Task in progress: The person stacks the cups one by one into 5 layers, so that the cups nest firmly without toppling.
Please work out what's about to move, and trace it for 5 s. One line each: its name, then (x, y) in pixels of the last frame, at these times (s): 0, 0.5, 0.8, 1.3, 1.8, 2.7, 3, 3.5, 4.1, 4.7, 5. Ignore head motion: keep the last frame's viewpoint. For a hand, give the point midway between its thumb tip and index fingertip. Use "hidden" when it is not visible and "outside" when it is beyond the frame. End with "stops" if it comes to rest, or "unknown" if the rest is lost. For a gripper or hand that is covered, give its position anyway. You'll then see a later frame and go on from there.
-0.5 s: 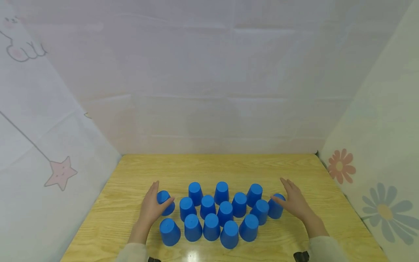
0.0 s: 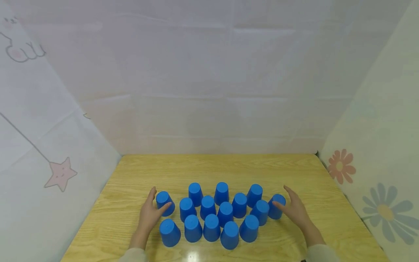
blue plastic cup: (276, 206) (277, 207) (277, 207) (277, 207) (278, 206) (275, 185) (272, 177) (262, 170) (252, 166) (243, 168) (240, 169)
right hand: (274, 194) (271, 199) (271, 200) (271, 200) (272, 199) (270, 179) (268, 172) (257, 164) (247, 161) (238, 162) (234, 163)

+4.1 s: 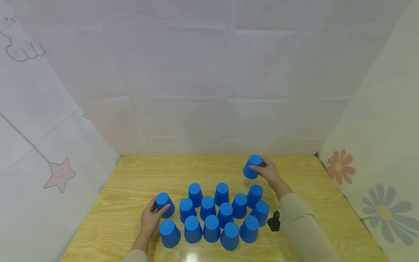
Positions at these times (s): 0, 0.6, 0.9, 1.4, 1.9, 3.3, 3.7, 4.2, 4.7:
blue plastic cup: (253, 167) (243, 168) (240, 169) (237, 172) (235, 175) (230, 173) stops
right hand: (247, 161) (238, 163) (234, 164) (231, 166) (229, 169) (227, 168) (226, 163) (226, 157) (233, 156)

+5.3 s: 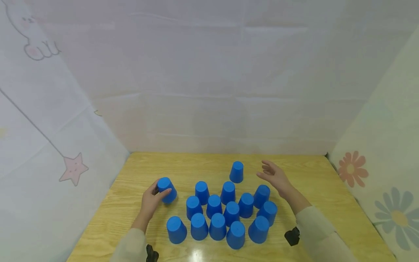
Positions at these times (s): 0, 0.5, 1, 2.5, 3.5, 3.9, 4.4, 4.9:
blue plastic cup: (167, 190) (173, 177) (183, 170) (208, 159) (218, 159) (220, 163) (221, 166) (222, 170)
left hand: (161, 184) (168, 171) (178, 164) (204, 153) (215, 154) (216, 157) (215, 161) (217, 165)
right hand: (254, 167) (263, 183) (269, 197) (268, 223) (257, 225) (255, 225) stops

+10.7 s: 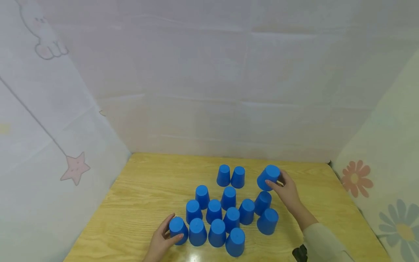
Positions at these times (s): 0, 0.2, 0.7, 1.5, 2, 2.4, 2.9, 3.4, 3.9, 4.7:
blue plastic cup: (268, 178) (268, 177) (268, 179) (262, 180) (259, 180) (258, 181) (257, 181) (255, 181) stops
blue plastic cup: (179, 230) (179, 230) (179, 231) (177, 232) (176, 231) (173, 230) (171, 229) (170, 219) (170, 209) (178, 181)
left hand: (174, 223) (174, 223) (175, 225) (172, 227) (171, 225) (168, 224) (165, 222) (165, 214) (165, 205) (174, 178)
right hand: (265, 175) (263, 174) (263, 174) (258, 177) (255, 176) stops

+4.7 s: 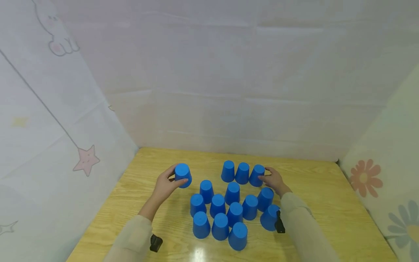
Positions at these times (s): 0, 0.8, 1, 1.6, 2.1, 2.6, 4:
blue plastic cup: (183, 175) (195, 167) (198, 166) (201, 165) (203, 166) (204, 165) (212, 170)
left hand: (179, 172) (192, 163) (194, 162) (197, 161) (200, 161) (200, 161) (208, 166)
right hand: (257, 173) (265, 173) (268, 174) (278, 184) (275, 197) (268, 207) (264, 213)

